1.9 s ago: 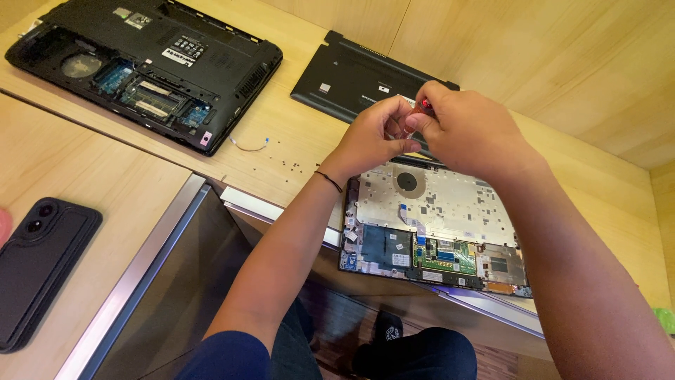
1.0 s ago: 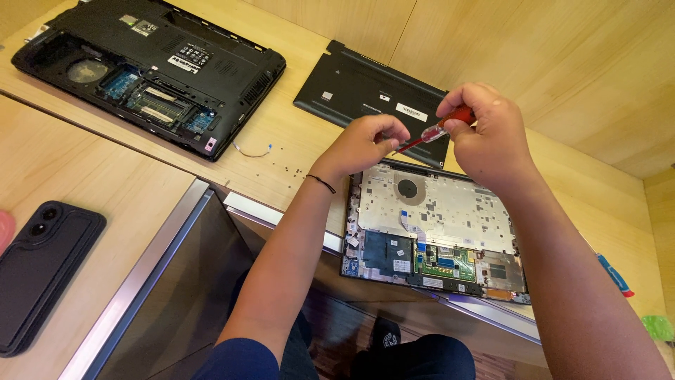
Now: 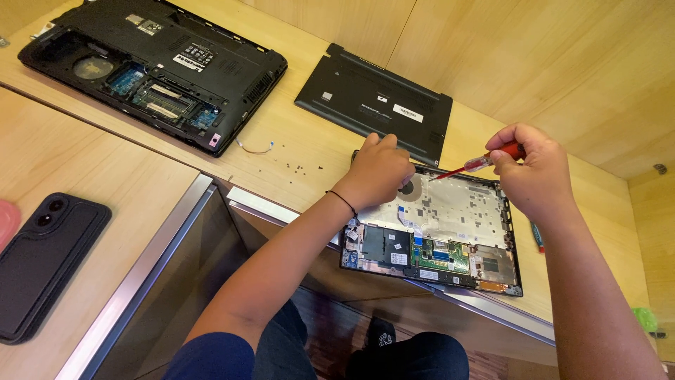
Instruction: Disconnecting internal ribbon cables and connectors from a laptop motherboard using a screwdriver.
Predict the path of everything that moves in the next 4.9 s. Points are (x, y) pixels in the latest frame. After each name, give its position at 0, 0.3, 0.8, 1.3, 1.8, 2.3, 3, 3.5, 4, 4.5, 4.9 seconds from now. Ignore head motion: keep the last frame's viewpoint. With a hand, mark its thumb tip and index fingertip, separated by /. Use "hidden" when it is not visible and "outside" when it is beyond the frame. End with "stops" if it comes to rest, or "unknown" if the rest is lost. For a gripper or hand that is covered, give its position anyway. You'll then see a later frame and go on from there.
red-handled screwdriver: (478, 163) (461, 160) (415, 153) (397, 151) (399, 158) (387, 161) (373, 151) (382, 147) stops
left hand: (397, 176)/(398, 188) (388, 177)/(393, 181) (284, 160)/(282, 163) (275, 163)/(273, 158) (285, 161)/(287, 153) (313, 177)/(315, 170) (379, 163)/(376, 163) (387, 166)/(384, 163) (386, 168)/(384, 162) (385, 160)/(382, 148) (395, 172)/(393, 152)
right hand: (497, 157)/(490, 150) (480, 152)/(474, 148) (435, 140)/(432, 141) (412, 140)/(410, 141) (416, 141)/(413, 144) (391, 143)/(398, 147) (384, 145)/(386, 143) (387, 131)/(399, 146) (381, 150)/(381, 160) (419, 157)/(387, 153) (408, 154)/(371, 141)

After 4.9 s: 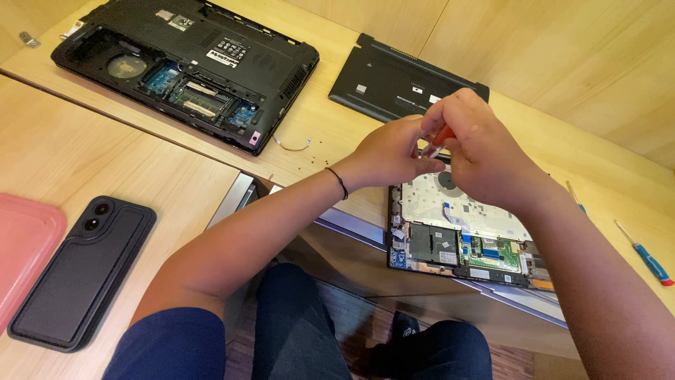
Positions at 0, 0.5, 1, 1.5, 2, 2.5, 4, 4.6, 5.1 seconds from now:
red-handled screwdriver: (433, 147) (435, 151) (434, 144) (425, 157) (459, 148) (461, 157) (467, 195) (599, 322) (563, 314)
left hand: (446, 167)/(443, 147) (428, 170)/(426, 161) (434, 173)/(420, 153) (439, 181)/(430, 157) (397, 171)/(399, 172) (392, 174)/(392, 174) (375, 156)/(381, 166) (368, 151)/(381, 150) (377, 187)/(400, 175)
right hand: (465, 148)/(426, 136) (453, 154)/(422, 143) (427, 142)/(440, 148) (438, 144)/(431, 152) (493, 145)/(470, 146) (490, 153)/(474, 151) (500, 182)/(497, 186) (626, 345)/(625, 342) (570, 343)/(591, 332)

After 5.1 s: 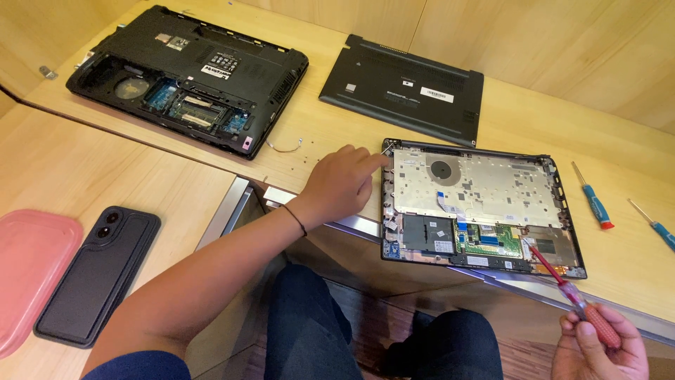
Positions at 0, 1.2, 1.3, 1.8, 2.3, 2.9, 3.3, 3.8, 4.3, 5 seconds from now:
red-handled screwdriver: (572, 293) (442, 211) (444, 210) (428, 188) (420, 178) (465, 192) (434, 192) (450, 204) (459, 195) (462, 212)
left hand: (365, 179)/(386, 165) (360, 177)/(363, 181) (356, 168)/(362, 172) (342, 158)/(352, 157) (346, 160)/(350, 159) (341, 152)/(347, 158) (343, 157)/(349, 158) (338, 156)/(346, 159) (348, 145)/(337, 148) (352, 183)/(382, 172)
right hand: (581, 323)/(603, 310) (458, 222)/(468, 216) (463, 221)/(472, 217) (444, 199)/(448, 195) (428, 187)/(432, 184) (480, 209)/(482, 202) (445, 212)/(433, 200) (464, 226)/(452, 216) (470, 216)/(462, 201) (493, 211)/(497, 201)

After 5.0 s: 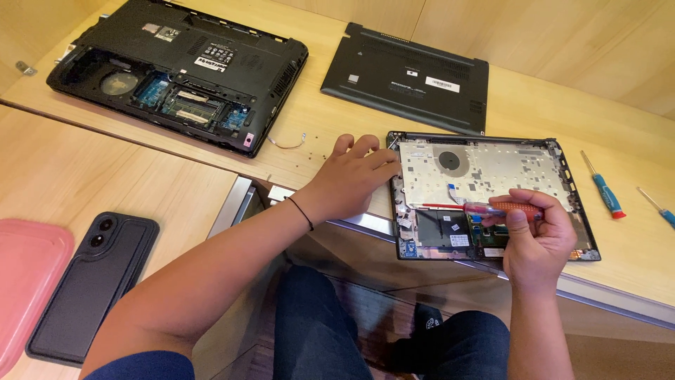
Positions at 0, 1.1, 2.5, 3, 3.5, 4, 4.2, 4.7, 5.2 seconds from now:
red-handled screwdriver: (480, 208) (473, 190) (445, 122) (437, 115) (440, 114) (440, 114) (436, 114) (414, 112) (413, 104)
left hand: (363, 180)/(396, 168) (384, 194)/(409, 177) (368, 177)/(390, 148) (368, 178)/(388, 152) (368, 178)/(386, 154) (369, 180)/(387, 154) (369, 179)/(387, 154) (400, 136)/(412, 108) (423, 116)/(421, 118)
right hand: (513, 207)/(516, 196) (481, 205)/(488, 197) (464, 106)/(476, 92) (449, 95)/(457, 84) (455, 91)/(466, 77) (454, 93)/(465, 78) (443, 96)/(452, 85) (412, 73)/(439, 86) (420, 84)/(422, 95)

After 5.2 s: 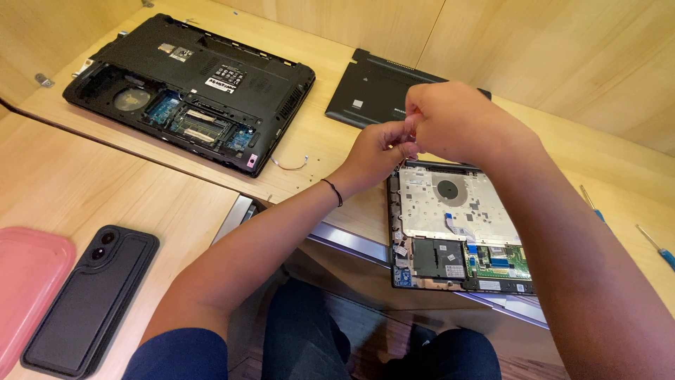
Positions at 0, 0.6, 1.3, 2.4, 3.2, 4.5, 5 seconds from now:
red-handled screwdriver: (411, 137) (422, 134) (423, 133) (420, 121) (412, 126) (408, 132) (404, 141)
left hand: (422, 148)/(419, 150) (428, 153)/(424, 144) (422, 144)/(431, 139) (417, 137)/(427, 134) (415, 142)/(426, 139) (430, 153)/(409, 142) (429, 157)/(407, 143)
right hand: (418, 121)/(420, 130) (425, 115)/(423, 126) (423, 89)/(447, 80) (406, 166)/(409, 164) (357, 194)/(356, 193) (440, 127)/(430, 126) (425, 119)/(425, 131)

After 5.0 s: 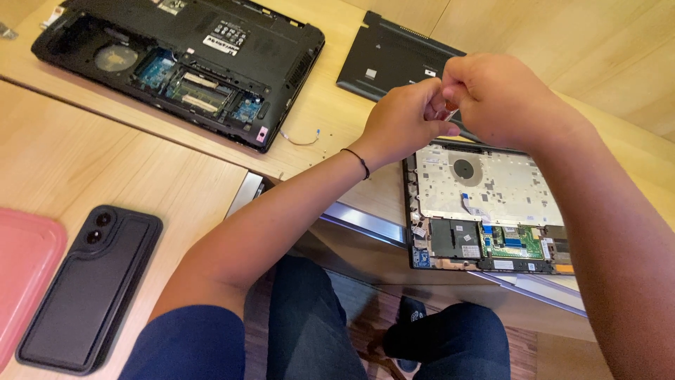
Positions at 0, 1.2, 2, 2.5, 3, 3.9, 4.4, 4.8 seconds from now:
red-handled screwdriver: (447, 114) (394, 104) (364, 91) stops
blue precision screwdriver with red cap: (607, 205) (607, 205) (466, 139) (459, 135) (445, 124) (435, 125) (440, 108) (442, 108)
left hand: (455, 132)/(434, 117) (371, 106)/(375, 100) (407, 137)/(404, 137) (396, 137)/(403, 137) (409, 141)/(416, 136) (427, 135)/(432, 133) (439, 130)/(431, 120) (441, 129)/(425, 124)
right hand: (457, 91)/(454, 104) (644, 223)/(642, 222) (473, 139)/(467, 135) (470, 135)/(462, 134) (448, 102)/(471, 119) (438, 116)/(453, 120) (441, 117)/(437, 121) (447, 72)/(456, 61)

